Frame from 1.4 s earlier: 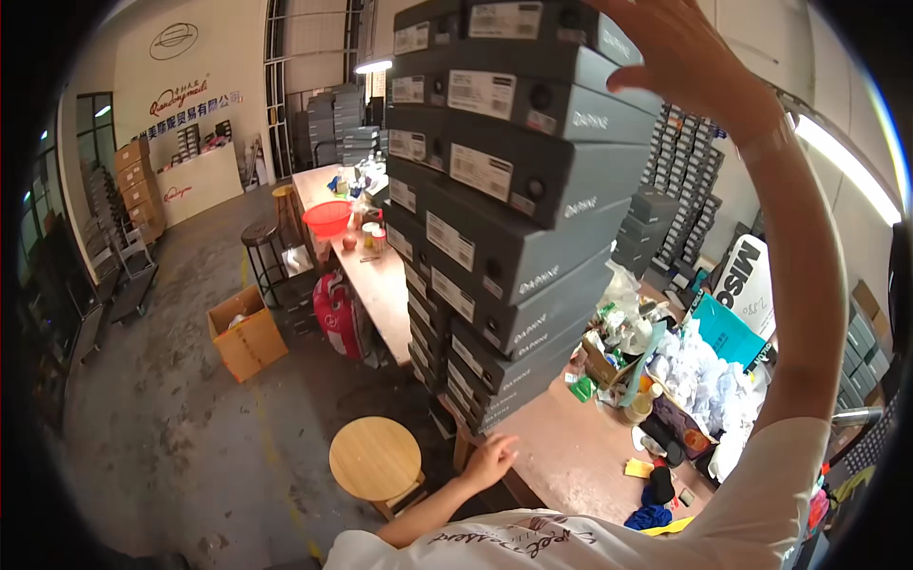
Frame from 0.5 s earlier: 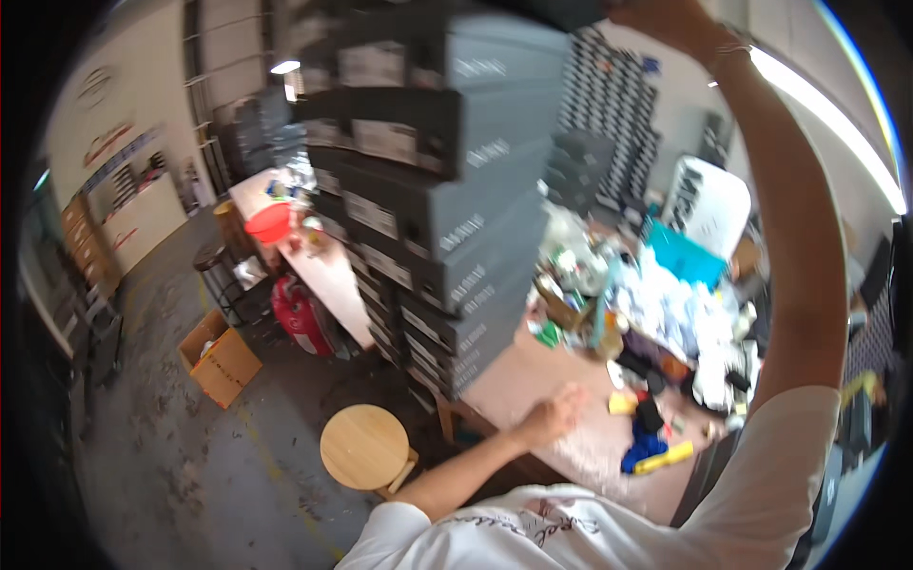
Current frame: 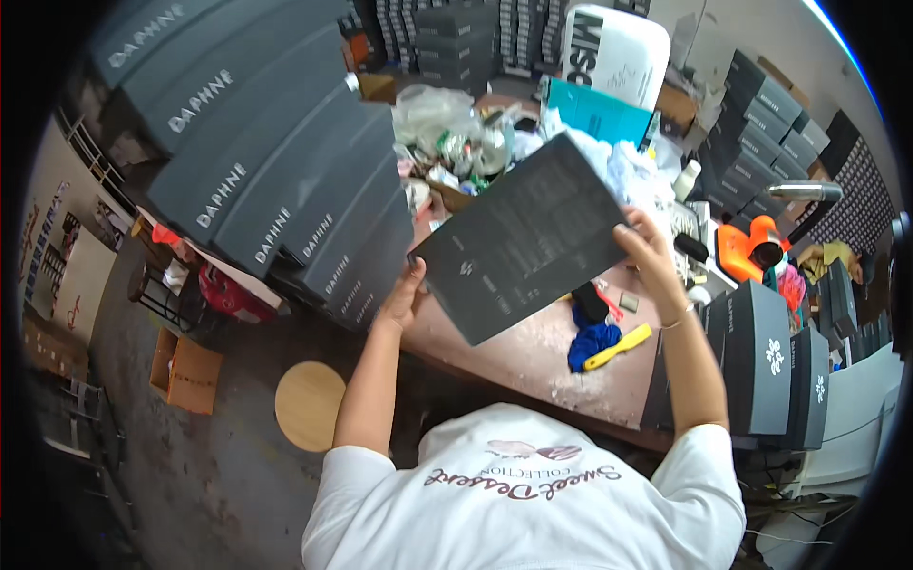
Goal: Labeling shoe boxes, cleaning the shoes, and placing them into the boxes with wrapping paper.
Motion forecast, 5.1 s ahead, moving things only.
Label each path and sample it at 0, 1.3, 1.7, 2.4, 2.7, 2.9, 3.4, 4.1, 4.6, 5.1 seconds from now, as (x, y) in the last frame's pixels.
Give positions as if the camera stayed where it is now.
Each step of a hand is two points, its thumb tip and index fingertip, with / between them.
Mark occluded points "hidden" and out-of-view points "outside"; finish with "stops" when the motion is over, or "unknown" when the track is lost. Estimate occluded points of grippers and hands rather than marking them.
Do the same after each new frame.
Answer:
dark gray shoe box base: (521, 239) (515, 279) stops
strip of barcode labels: hidden (493, 180) (477, 195) (471, 196) (473, 199) (480, 186) (503, 188) (502, 214) (493, 218) (488, 211)
white barcode label: hidden hidden hidden hidden hidden hidden (496, 184) (545, 179) (576, 177) (588, 243)
left hand: (415, 258)/(426, 250) (488, 218)/(477, 218) (462, 203)/(464, 209) (448, 195)/(457, 193) (456, 182)/(462, 177) (475, 189)/(481, 184) (494, 215)/(502, 208) (503, 227)/(507, 222) (482, 214)/(486, 213) (496, 179)/(492, 175)
right hand: (617, 230)/(620, 227) (539, 287)/(554, 269) (548, 277)/(557, 267) (497, 207)/(490, 187) (508, 232)/(495, 219) (519, 215)/(517, 203) (511, 187)/(507, 162) (507, 203)/(506, 202) (599, 171)/(592, 172) (606, 228)/(601, 229)

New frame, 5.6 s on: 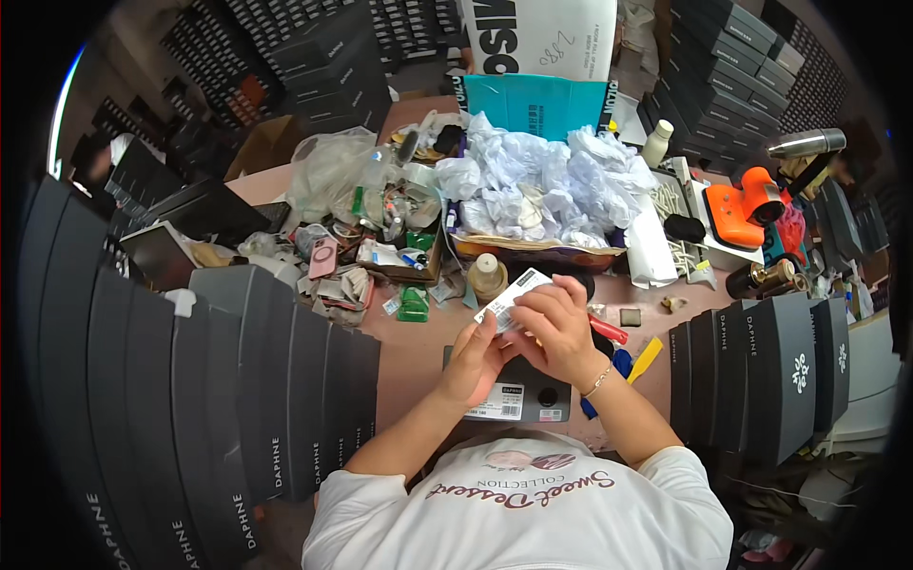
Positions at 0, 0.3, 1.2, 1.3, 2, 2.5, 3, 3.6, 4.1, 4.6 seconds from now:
dark gray shoe box base: (522, 400) (522, 400) (524, 423) (529, 416) (514, 416) (512, 416) (508, 415) (501, 414) (504, 412) (521, 416)
dark gray shoe box lid: (516, 370) (516, 370) (526, 387) (528, 384) (516, 386) (515, 386) (515, 385) (511, 385) (515, 384) (531, 385)
white barcode label: (512, 302) (502, 348) (571, 416) (558, 438) (525, 438) (526, 438) (524, 439) stops
left hand: (491, 318)/(519, 307) (480, 351)/(509, 344) (497, 452)/(489, 408) (499, 460)/(492, 408) (505, 468)/(496, 409) (507, 462)/(495, 409) (506, 459)/(494, 409) (506, 458)/(494, 410) (503, 454)/(491, 410) (503, 451)/(489, 405)
right hand: (511, 334)/(516, 312) (533, 374)/(552, 289) (591, 402)/(596, 394) (578, 421)/(585, 411) (548, 427)/(558, 417) (548, 426)/(558, 417) (546, 427)/(556, 416) (547, 427)/(557, 418) (544, 426)/(554, 415) (540, 431)/(554, 403)

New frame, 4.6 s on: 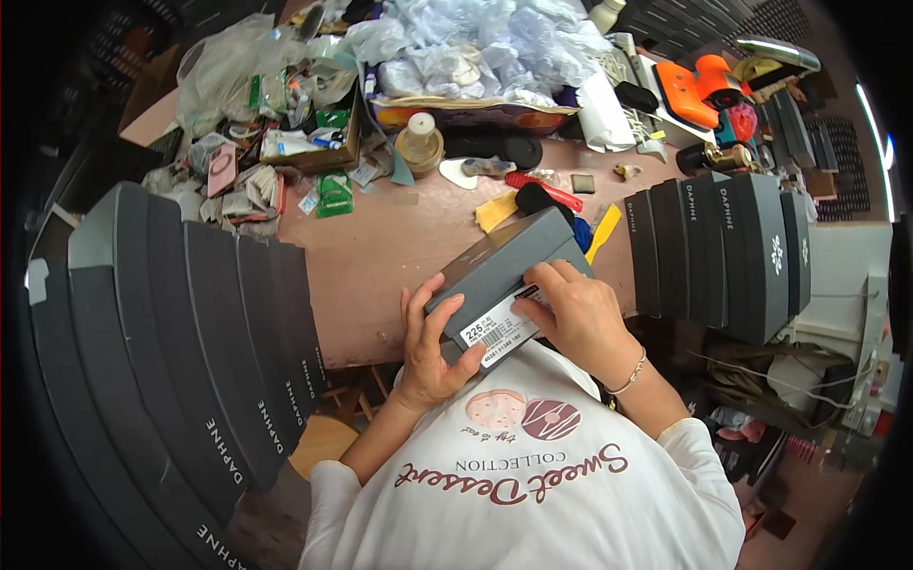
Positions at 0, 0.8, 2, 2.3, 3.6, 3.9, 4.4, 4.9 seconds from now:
dark gray shoe box base: (518, 302) (491, 346) (465, 253) stops
dark gray shoe box lid: (505, 261) (462, 261) (358, 289) stops
silver high-heeled shoe: hidden hidden (448, 232) (438, 230) (480, 278) (433, 277) (430, 270) (441, 280)
white shoe toe insert: hidden hidden hidden hidden (470, 300) (434, 274) (436, 278) (438, 282)
left hand: (483, 349)/(455, 295) (428, 299)/(427, 303) (459, 260)/(448, 232) (438, 247)/(439, 217) (477, 310)/(460, 271) (444, 312)/(426, 276) (457, 322)/(413, 281) (463, 327)/(429, 279)
right hand: (524, 317)/(535, 279) (520, 276)/(516, 269) (465, 326)/(462, 318) (468, 323)/(464, 307) (500, 325)/(489, 301) (485, 268)/(496, 237) (441, 287)/(439, 277) (450, 287)/(446, 278)

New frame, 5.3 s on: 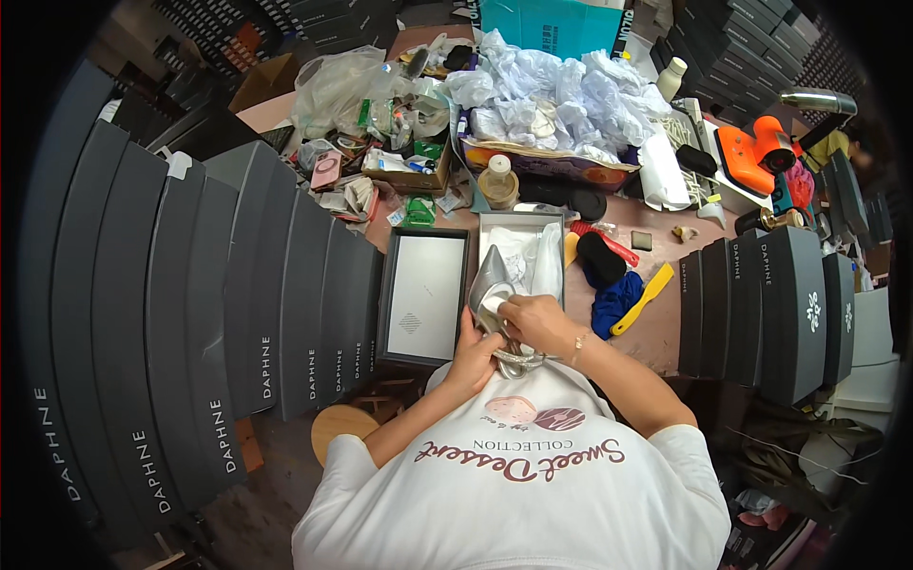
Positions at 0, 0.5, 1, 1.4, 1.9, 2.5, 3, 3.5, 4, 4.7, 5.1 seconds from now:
silver high-heeled shoe: (494, 296) (495, 291) (488, 291) (490, 285) (469, 302) (495, 293) (405, 258) (438, 244) stops
white fabric shoe bag: (546, 261) (546, 261) (546, 261) (546, 261) (546, 261) (546, 261) (546, 261) (546, 261) (575, 291) (570, 300) (664, 315)
white fabric shoe bag: (514, 254) (514, 254) (514, 254) (514, 254) (514, 254) (513, 282) (512, 301) (484, 285) (492, 272) (482, 273) (479, 273)
translucent wrapping paper: hidden hidden hidden hidden hidden hidden (516, 244) (457, 297) (539, 275) stops
white shoe toe insert: (495, 302) (524, 304) (491, 304) (480, 301) (468, 298) hidden hidden hidden hidden hidden hidden
left hand: (500, 338)/(478, 297) (503, 335)/(482, 289) (499, 339)/(473, 300) (498, 336)/(470, 298) (478, 329)/(466, 306) (502, 335)/(488, 298) (439, 291)/(417, 262) (431, 275)/(436, 268) (498, 325)/(496, 303) (475, 298)/(470, 274) (462, 281)/(461, 270)
right hand: (510, 324)/(504, 313) (543, 307)/(538, 297) (498, 335)/(496, 328) (488, 305)/(488, 300) (519, 268)/(511, 258) (505, 301)/(515, 254) (539, 317)/(537, 295) (529, 324)/(528, 309) (592, 303)/(596, 307) (560, 336)/(570, 321) (662, 337)/(674, 320)

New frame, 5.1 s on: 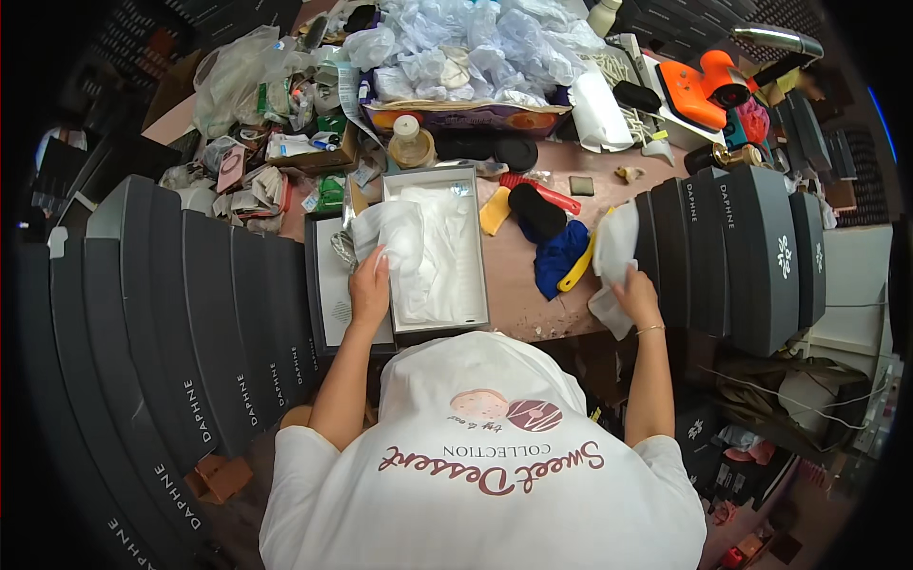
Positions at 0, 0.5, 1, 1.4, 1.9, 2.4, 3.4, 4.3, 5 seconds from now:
dark gray shoe box base: (435, 251) (435, 251) (440, 256) (445, 253) (445, 253) (445, 253) (445, 253) (445, 253) (529, 244)
white fabric shoe bag: (402, 249) (412, 258) (403, 275) (414, 264) (419, 238) (434, 252) (420, 289) (446, 231) (522, 215)
translucent wrapping paper: (452, 264) (452, 264) (452, 264) (459, 252) (500, 231) (542, 223) (542, 223) (475, 246) (518, 276)
left hand: (386, 260)/(384, 247) (446, 308)/(444, 267) (386, 283)/(388, 270) (396, 278)/(396, 267) (440, 281)/(430, 257) (411, 275)/(390, 244) (368, 357)/(378, 349) (432, 302)/(415, 278) (485, 283)/(478, 237)
right hand: (615, 286)/(627, 267) (464, 284)/(466, 254) (480, 288)/(486, 264) (471, 274)/(472, 258) (543, 222)/(528, 204) (465, 282)/(463, 245) (507, 231)/(497, 220) (462, 270)/(457, 264) (615, 249)/(625, 209)

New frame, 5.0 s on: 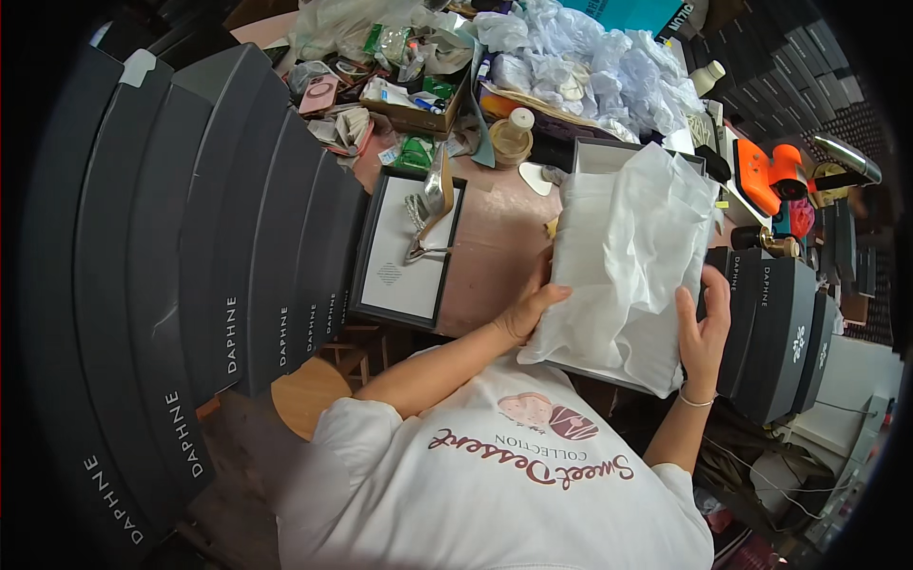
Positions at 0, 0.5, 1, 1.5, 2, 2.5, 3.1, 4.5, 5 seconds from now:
dark gray shoe box base: (628, 268) (511, 246) stops
silver high-heeled shoe: hidden hidden hidden hidden (557, 308) (539, 237) (529, 272) (500, 248) (513, 245)
white fabric shoe bag: (665, 318) (665, 318) (671, 311) (530, 232) (466, 251) (500, 240) stops
white fabric shoe bag: (649, 242) (576, 240) (576, 240) (576, 240) (576, 240) hidden hidden hidden hidden
left hand: (562, 289)/(559, 244) (502, 307)/(507, 260) (518, 310)/(523, 271) (446, 215)/(474, 205) (359, 205)/(369, 219) (508, 215)/(540, 226) (508, 317)/(526, 277) (427, 238)/(417, 226) (441, 254)/(447, 260)
right hand: (683, 296)/(700, 265) (594, 288)/(625, 266) (654, 315)/(687, 294) (496, 334)/(486, 314) (571, 294)/(560, 287) (554, 306)/(558, 279) (537, 299)/(534, 280) (510, 248)/(518, 216) (534, 273)/(529, 262)

